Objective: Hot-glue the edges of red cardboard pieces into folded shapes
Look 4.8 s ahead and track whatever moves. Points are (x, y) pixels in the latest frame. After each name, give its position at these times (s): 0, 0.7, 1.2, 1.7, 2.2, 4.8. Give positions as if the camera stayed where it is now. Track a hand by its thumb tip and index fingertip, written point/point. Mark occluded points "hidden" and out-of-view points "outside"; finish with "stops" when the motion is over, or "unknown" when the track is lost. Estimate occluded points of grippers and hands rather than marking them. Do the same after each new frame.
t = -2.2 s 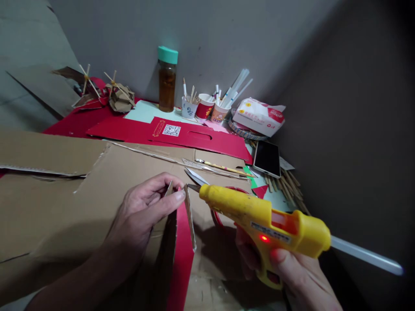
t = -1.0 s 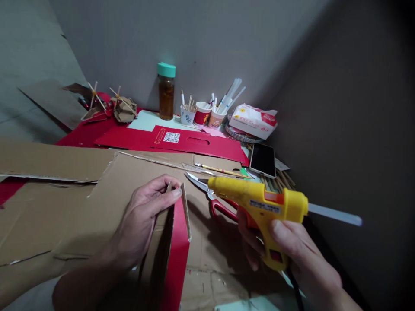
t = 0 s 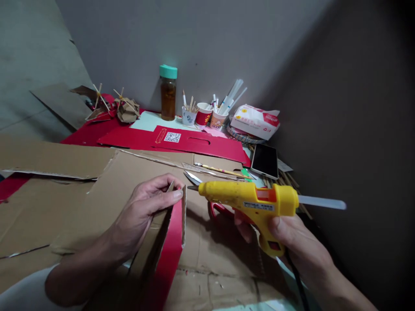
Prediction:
yellow hot glue gun: (254, 203) (258, 203) (259, 201) (262, 201) (260, 205) (275, 195)
right hand: (266, 217)/(236, 219) (264, 216)/(238, 222) (265, 218)/(240, 221) (269, 217)/(245, 214) (265, 221)/(242, 230) (307, 219)/(243, 207)

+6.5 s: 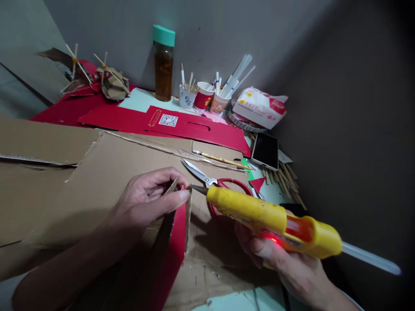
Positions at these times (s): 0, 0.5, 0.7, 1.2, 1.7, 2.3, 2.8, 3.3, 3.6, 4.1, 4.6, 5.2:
yellow hot glue gun: (272, 224) (269, 220) (269, 222) (268, 222) (269, 224) (273, 235) (277, 247) (294, 227) (295, 224) (266, 185) (230, 200) (216, 190)
folded red and brown cardboard piece: (171, 246) (172, 248) (171, 248) (170, 249) (170, 250) (170, 251) (170, 251) (169, 254) (166, 255) (177, 265) (193, 304) (181, 272)
left hand: (190, 190)/(185, 196) (191, 191)/(185, 195) (191, 190)/(185, 193) (192, 190)/(186, 194) (192, 192)/(184, 194) (192, 191)/(186, 194) (189, 190)/(185, 194) (192, 190)/(187, 194) (190, 190)/(186, 195) (201, 208)/(197, 210) (219, 235)/(217, 237) (204, 207)/(196, 203)
right hand: (245, 241)/(244, 255) (242, 236)/(242, 248) (240, 240)/(242, 248) (240, 237)/(247, 252) (240, 241)/(232, 240) (251, 259)/(237, 255) (243, 272)/(247, 266) (287, 251)/(245, 206) (313, 276)/(242, 229) (299, 196)/(228, 214) (246, 217)/(222, 247) (265, 196)/(252, 195)

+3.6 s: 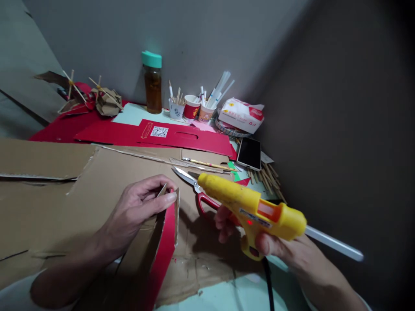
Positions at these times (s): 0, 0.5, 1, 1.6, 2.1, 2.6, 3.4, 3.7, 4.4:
yellow hot glue gun: (253, 210) (236, 183) (210, 197) (198, 191) (201, 196) (202, 196) (206, 199) (253, 182) (253, 237)
folded red and brown cardboard piece: (159, 248) (167, 254) (179, 279) (171, 260) (179, 266) (178, 272) (176, 291) (172, 280) (160, 255)
left hand: (177, 193)/(176, 197) (187, 206)/(184, 209) (200, 226)/(199, 228) (189, 205)/(183, 204) (196, 212)/(190, 212) (196, 214)/(191, 214) (201, 226)/(196, 226) (195, 215)/(190, 218) (174, 195)/(168, 197)
right hand: (257, 242)/(219, 220) (257, 189)/(210, 209) (220, 209)/(206, 238) (237, 192)/(229, 193) (237, 200)/(234, 208) (236, 192)/(233, 194) (205, 222)/(198, 203) (244, 195)/(230, 190) (237, 272)/(223, 242)

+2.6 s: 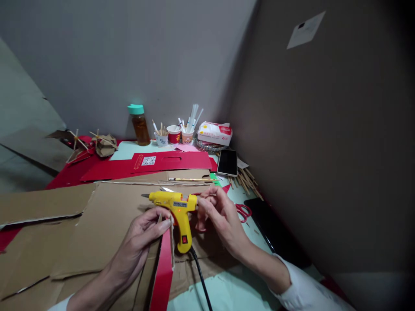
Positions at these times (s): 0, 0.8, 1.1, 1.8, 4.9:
yellow hot glue gun: (177, 206) (181, 208) (209, 188) (206, 226) hidden
folded red and brown cardboard piece: (162, 263) (158, 273) (156, 268) (146, 250) (149, 255)
left hand: (173, 220)/(171, 221) (174, 227)/(174, 228) (171, 220)/(170, 224) (154, 208)/(152, 211) (157, 210)/(154, 208)
right hand: (199, 198)/(203, 200) (180, 224)/(177, 212) (203, 199)/(197, 197) (193, 248)/(191, 235) unknown

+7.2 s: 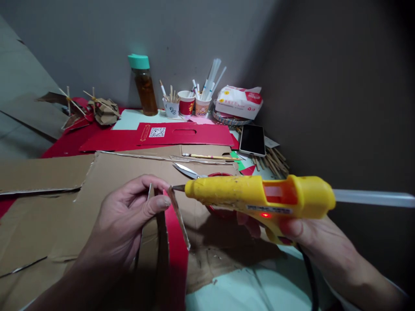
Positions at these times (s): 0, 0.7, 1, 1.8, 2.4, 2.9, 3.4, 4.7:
yellow hot glue gun: (261, 199) (260, 200) (258, 199) (260, 202) (256, 205) (253, 200) (255, 201) (254, 214)
left hand: (178, 194)/(168, 192) (177, 198)/(168, 192) (177, 198)/(168, 193) (172, 188)/(162, 177) (176, 190)/(166, 187) (180, 195)/(169, 190) (183, 194)/(169, 189) (178, 187)/(166, 186)
right hand: (276, 221)/(229, 204) (277, 220)/(238, 207) (272, 220)/(234, 208) (275, 234)/(249, 211) (271, 235)/(247, 219) (263, 231)/(247, 211) (266, 234)/(237, 217) (278, 251)/(263, 253)

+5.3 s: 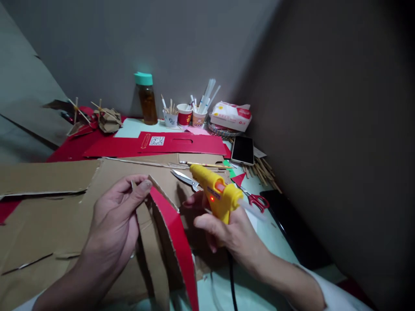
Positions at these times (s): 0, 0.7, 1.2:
yellow hot glue gun: (216, 192) (189, 202) (263, 123)
folded red and brown cardboard piece: (170, 238) (153, 239) (144, 178)
left hand: (158, 179)/(149, 179) (149, 181)/(144, 178) unknown
right hand: (187, 217)/(192, 204) (152, 229)/(177, 204) unknown

